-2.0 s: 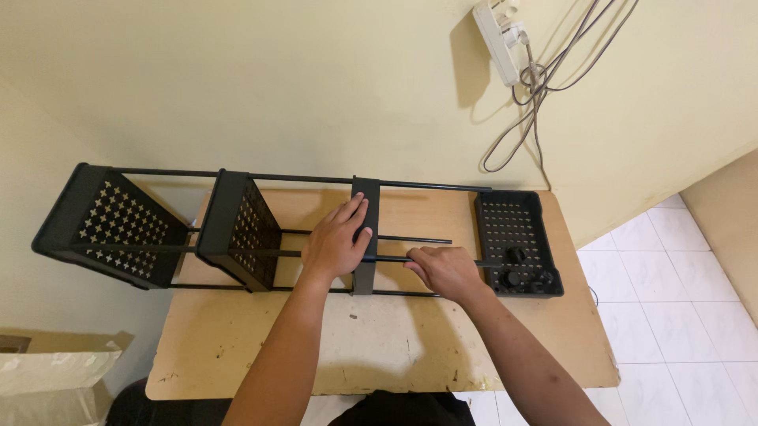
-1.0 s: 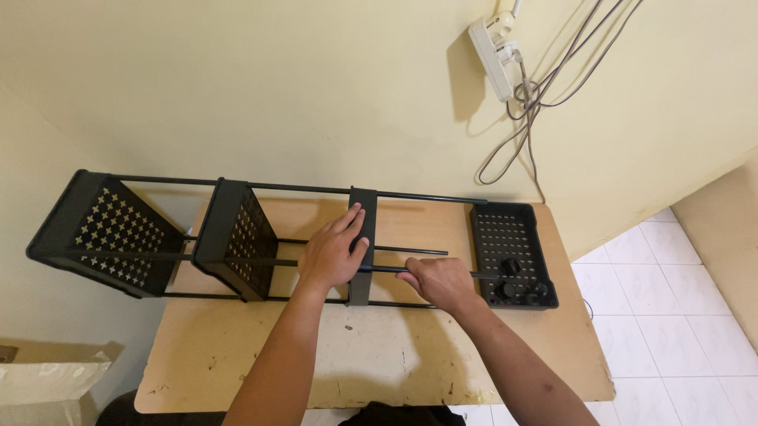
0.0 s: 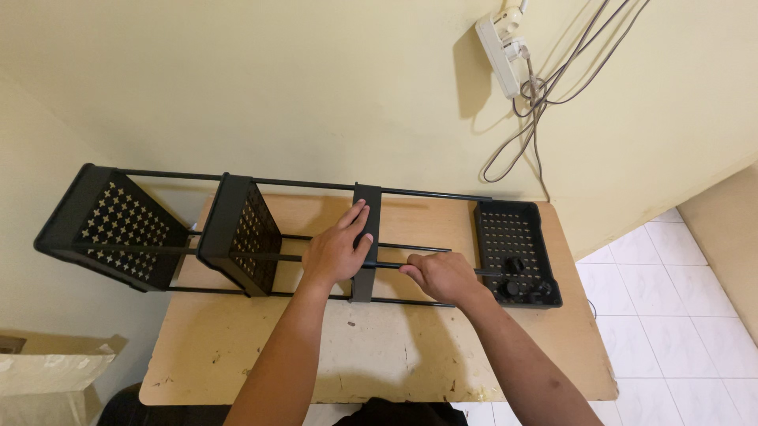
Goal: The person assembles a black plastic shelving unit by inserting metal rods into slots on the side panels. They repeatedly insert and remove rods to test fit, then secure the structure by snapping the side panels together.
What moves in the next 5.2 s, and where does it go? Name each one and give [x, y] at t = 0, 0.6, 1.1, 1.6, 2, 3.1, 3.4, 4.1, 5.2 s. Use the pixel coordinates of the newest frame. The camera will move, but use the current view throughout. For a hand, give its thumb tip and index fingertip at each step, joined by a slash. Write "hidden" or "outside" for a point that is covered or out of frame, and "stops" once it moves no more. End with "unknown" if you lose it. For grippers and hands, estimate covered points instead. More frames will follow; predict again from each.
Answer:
right hand: [401, 269]/[413, 271] [405, 269]/[417, 269] [418, 268]/[418, 284] [407, 270]/[421, 271] [405, 273]/[422, 267] [406, 273]/[415, 267] [412, 268]/[415, 270] [408, 273]/[417, 266] [418, 277]/[421, 268]

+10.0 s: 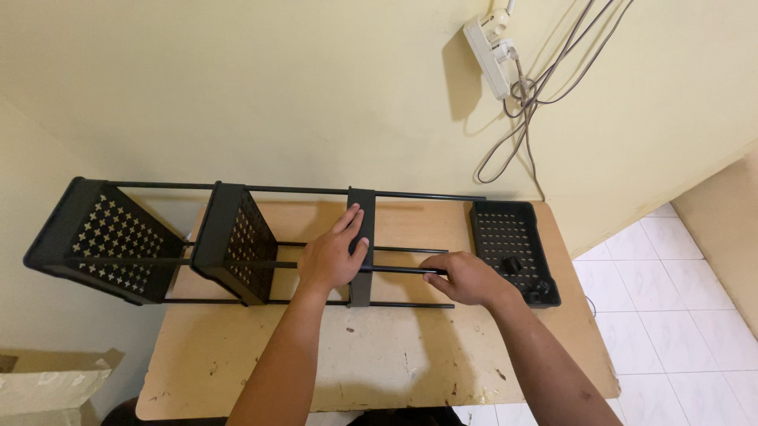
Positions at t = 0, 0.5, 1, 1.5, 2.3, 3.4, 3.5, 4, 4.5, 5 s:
black metal rod: [436, 272] [438, 272] [437, 273] [437, 272] [436, 274] [435, 273] [436, 273] [437, 272] [434, 278] [488, 305]
right hand: [426, 278]/[425, 272] [430, 273]/[428, 272] [428, 275]/[426, 267] [428, 273]/[423, 270] [428, 278]/[427, 270] [429, 277]/[427, 272] [429, 277]/[427, 270] [433, 276]/[430, 268] [429, 282]/[426, 272] [489, 312]/[488, 295]

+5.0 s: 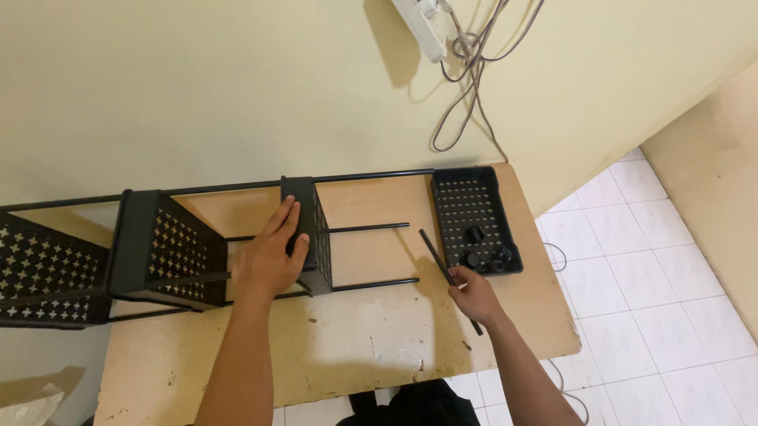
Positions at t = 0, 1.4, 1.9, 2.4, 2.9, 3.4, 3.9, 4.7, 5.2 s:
black plastic shelving unit: [166, 251] [199, 265] [195, 262] [187, 263] [170, 271] [157, 278] stops
black metal rod: [451, 282] [449, 250] [455, 230] [462, 232] hidden hidden hidden hidden hidden
black metal rod: [373, 175] [373, 175] [373, 175] [373, 175] [373, 175] [379, 201] [382, 208] stops
left hand: [301, 238]/[294, 203] [310, 241]/[298, 205] [308, 241]/[296, 209] [308, 236]/[296, 203] [310, 235]/[295, 201] [309, 258]/[302, 228] [324, 235]/[306, 196] [319, 233]/[306, 199] [312, 228]/[308, 199]
right hand: [452, 289]/[452, 271] [448, 253]/[452, 247] [454, 240]/[460, 232] [466, 236]/[471, 232] [411, 199]/[412, 184] [355, 211]/[348, 197] [355, 211]/[361, 210] [357, 218]/[358, 208] [363, 211]/[368, 219]

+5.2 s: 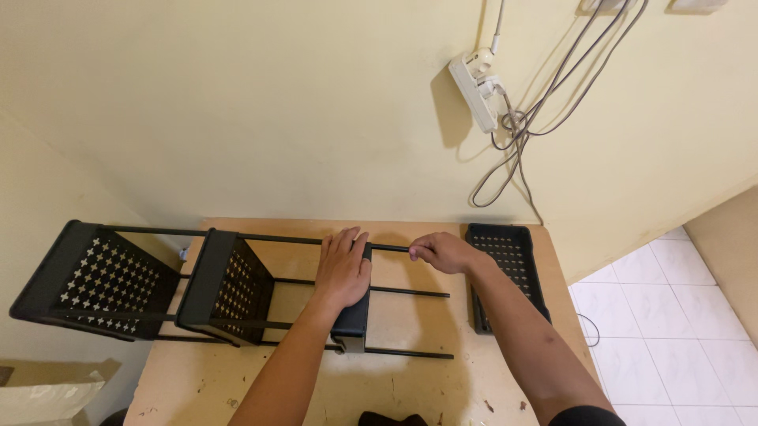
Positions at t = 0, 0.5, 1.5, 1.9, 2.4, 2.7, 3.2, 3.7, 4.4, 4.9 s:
black plastic shelving unit: [229, 288] [229, 289] [231, 290] [232, 289] [232, 292] [235, 293] [238, 300] [233, 298] stops
right hand: [412, 250]/[414, 257] [412, 253]/[413, 252] [421, 255]/[422, 247] [427, 255]/[435, 254] [430, 254]/[429, 250] [430, 251]/[431, 253] [431, 251]/[430, 243] [423, 247]/[419, 247] [424, 248]/[417, 235] [428, 248]/[418, 242]

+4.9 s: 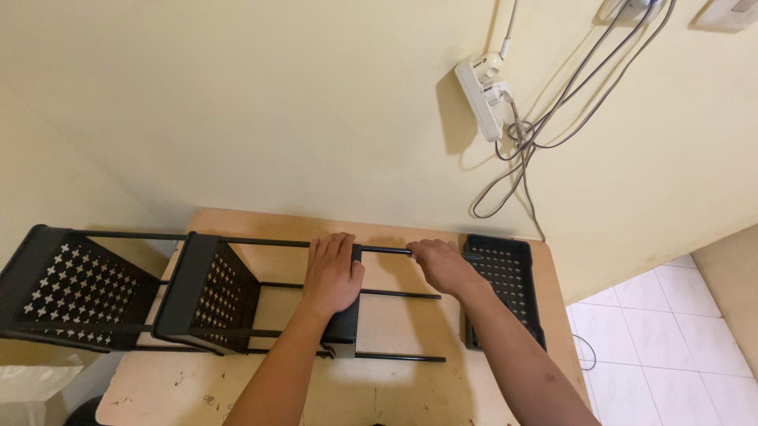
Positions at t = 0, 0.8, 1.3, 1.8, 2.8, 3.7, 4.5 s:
left hand: [355, 262]/[349, 237] [355, 262]/[346, 234] [355, 264]/[348, 236] [375, 283]/[344, 231] [368, 280]/[346, 233] [376, 278]/[346, 233] [375, 278]/[345, 233]
right hand: [420, 258]/[410, 250] [423, 256]/[412, 251] [423, 255]/[411, 247] [403, 253]/[401, 254] [392, 251]/[395, 254] [395, 253]/[396, 256] [398, 251]/[396, 254]

